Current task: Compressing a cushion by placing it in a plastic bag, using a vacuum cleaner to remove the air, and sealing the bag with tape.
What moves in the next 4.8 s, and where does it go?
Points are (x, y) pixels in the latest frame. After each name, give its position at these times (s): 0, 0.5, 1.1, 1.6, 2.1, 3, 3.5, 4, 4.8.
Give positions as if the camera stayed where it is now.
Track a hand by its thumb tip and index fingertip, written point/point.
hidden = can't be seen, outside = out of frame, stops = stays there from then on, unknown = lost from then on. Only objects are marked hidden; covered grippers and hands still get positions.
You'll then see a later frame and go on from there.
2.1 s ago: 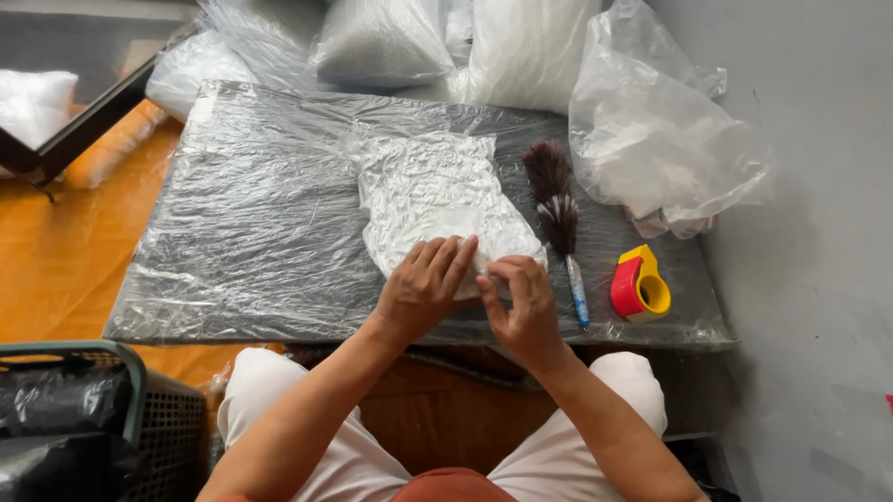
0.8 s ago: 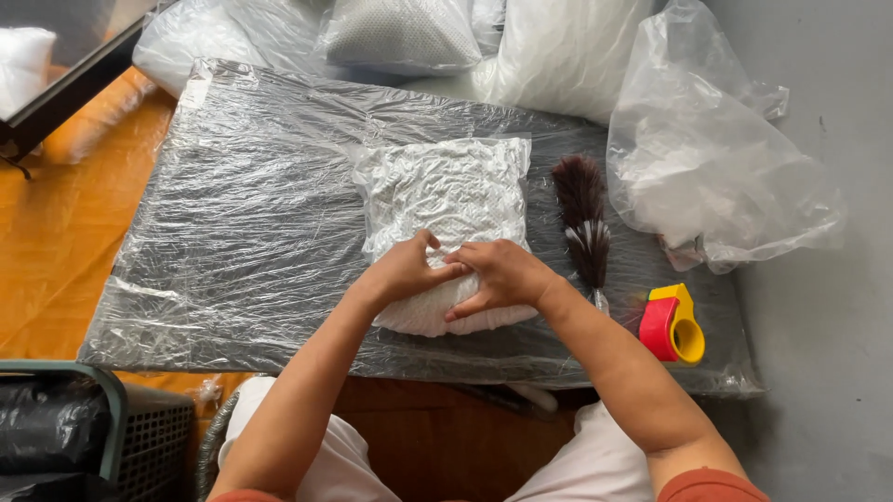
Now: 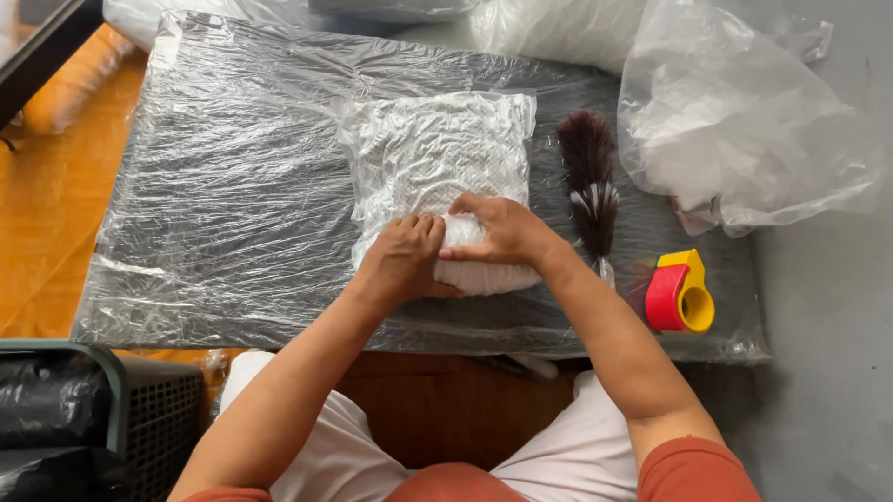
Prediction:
white cushion in clear plastic bag: (444, 192) (446, 211) (445, 253) (448, 235) (452, 223) (448, 212) (449, 192) (451, 179) (449, 198)
left hand: (450, 295)/(437, 222) (455, 292)/(429, 241) (462, 337)/(427, 277) (468, 256)/(428, 245) (473, 232)/(452, 202) (450, 159)/(436, 181) (450, 123)/(437, 126) (451, 113)/(426, 129) (441, 123)/(438, 141)
right hand: (447, 259)/(453, 210) (461, 302)/(459, 222) (470, 347)/(479, 261) (477, 270)/(475, 243) (476, 242)/(476, 230) (468, 170)/(475, 176) (456, 132)/(466, 129) (444, 112)/(460, 123) (447, 130)/(470, 146)

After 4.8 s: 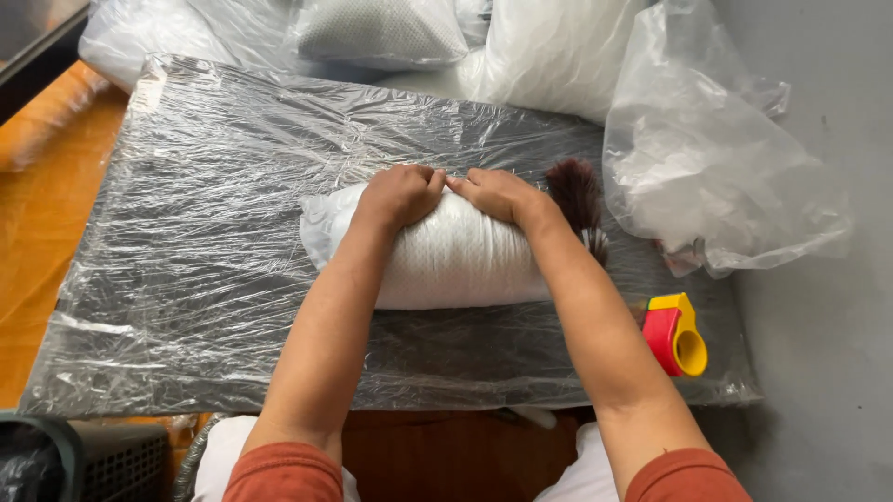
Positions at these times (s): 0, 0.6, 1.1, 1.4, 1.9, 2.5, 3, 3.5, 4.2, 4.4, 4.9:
white cushion in clear plastic bag: (446, 248) (449, 299) (455, 318) (453, 311) (454, 309) (459, 291) (474, 295) (461, 292) (466, 286) (463, 281) (450, 291)
red and yellow tape dispenser: (674, 336) (674, 336) (674, 336) (674, 336) (674, 336) (674, 336) (674, 336) (674, 336) (674, 336) (661, 311) (695, 312)
left hand: (441, 173)/(434, 188) (480, 357)/(453, 239) (465, 396)/(448, 292) (459, 389)/(450, 300) (465, 379)/(448, 304) (479, 359)/(476, 281) (466, 364)/(469, 281) (489, 348)/(482, 286) (479, 333)/(479, 289) (470, 330)/(478, 290) (464, 327)/(477, 292)
right hand: (448, 183)/(467, 194) (471, 284)/(481, 256) (473, 338)/(487, 294) (459, 356)/(491, 282) (473, 397)/(472, 281) (479, 370)/(483, 294) (472, 377)/(494, 293) (469, 364)/(511, 291) (572, 339)/(615, 293) (652, 308)/(693, 300) (687, 329)/(699, 349)

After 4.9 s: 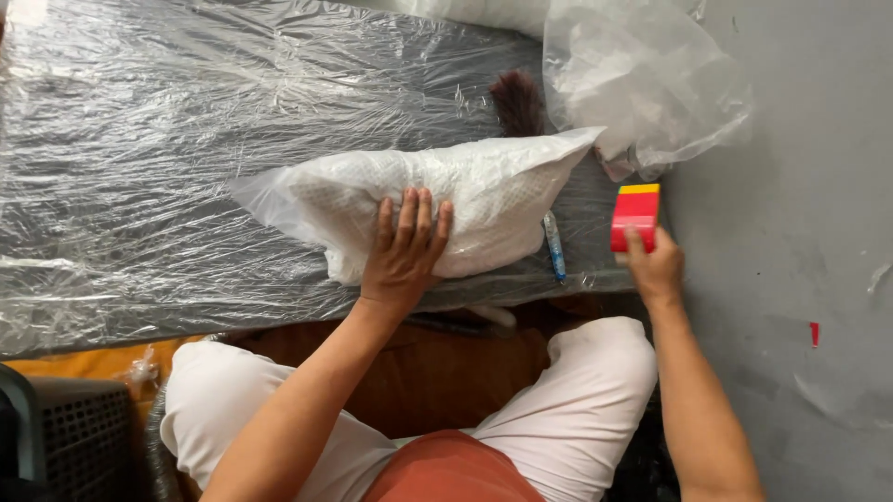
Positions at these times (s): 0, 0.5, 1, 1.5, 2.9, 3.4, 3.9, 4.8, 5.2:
white cushion in clear plastic bag: (421, 204) (415, 214) (400, 213) (410, 214) (426, 192) (430, 191) stops
red and yellow tape dispenser: (635, 218) (529, 186) (463, 179) (454, 185) (494, 345) (485, 326) (476, 327) (621, 226) (620, 218)
left hand: (437, 237)/(448, 200) (431, 232)/(443, 201) (426, 229)/(435, 200) (454, 261)/(422, 202) (449, 249)/(433, 176) (448, 260)/(436, 177) (462, 280)/(438, 188) (453, 275)/(441, 190) (447, 276)/(440, 190)
right hand: (629, 230)/(640, 247) (578, 152)/(548, 180) (469, 137)/(464, 172) (458, 140)/(452, 175) (508, 372)/(488, 356) (502, 332)/(484, 343) (487, 328)/(472, 342) (604, 237)/(620, 252) (601, 233)/(634, 225)

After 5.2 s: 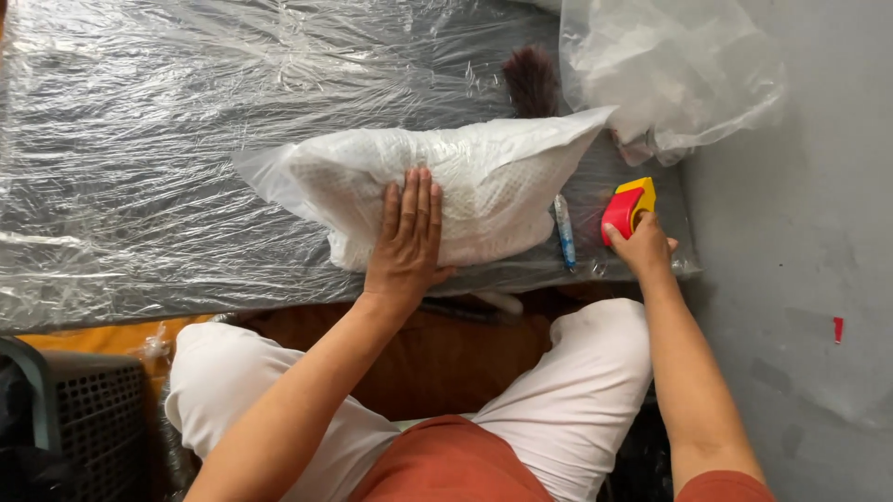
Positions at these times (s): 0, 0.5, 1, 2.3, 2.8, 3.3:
white cushion in clear plastic bag: (430, 188) (440, 200) (445, 209) (447, 179) (390, 164) (440, 164)
left hand: (444, 271)/(436, 183) (448, 273)/(438, 191) (443, 285)/(447, 200) (395, 252)/(382, 179) (342, 229)/(319, 195) (384, 240)/(375, 167)
right hand: (607, 226)/(643, 218) (436, 174)/(434, 129) (451, 179)/(459, 150) (621, 307)/(588, 299) (631, 386)/(637, 380) (627, 388)/(642, 375)

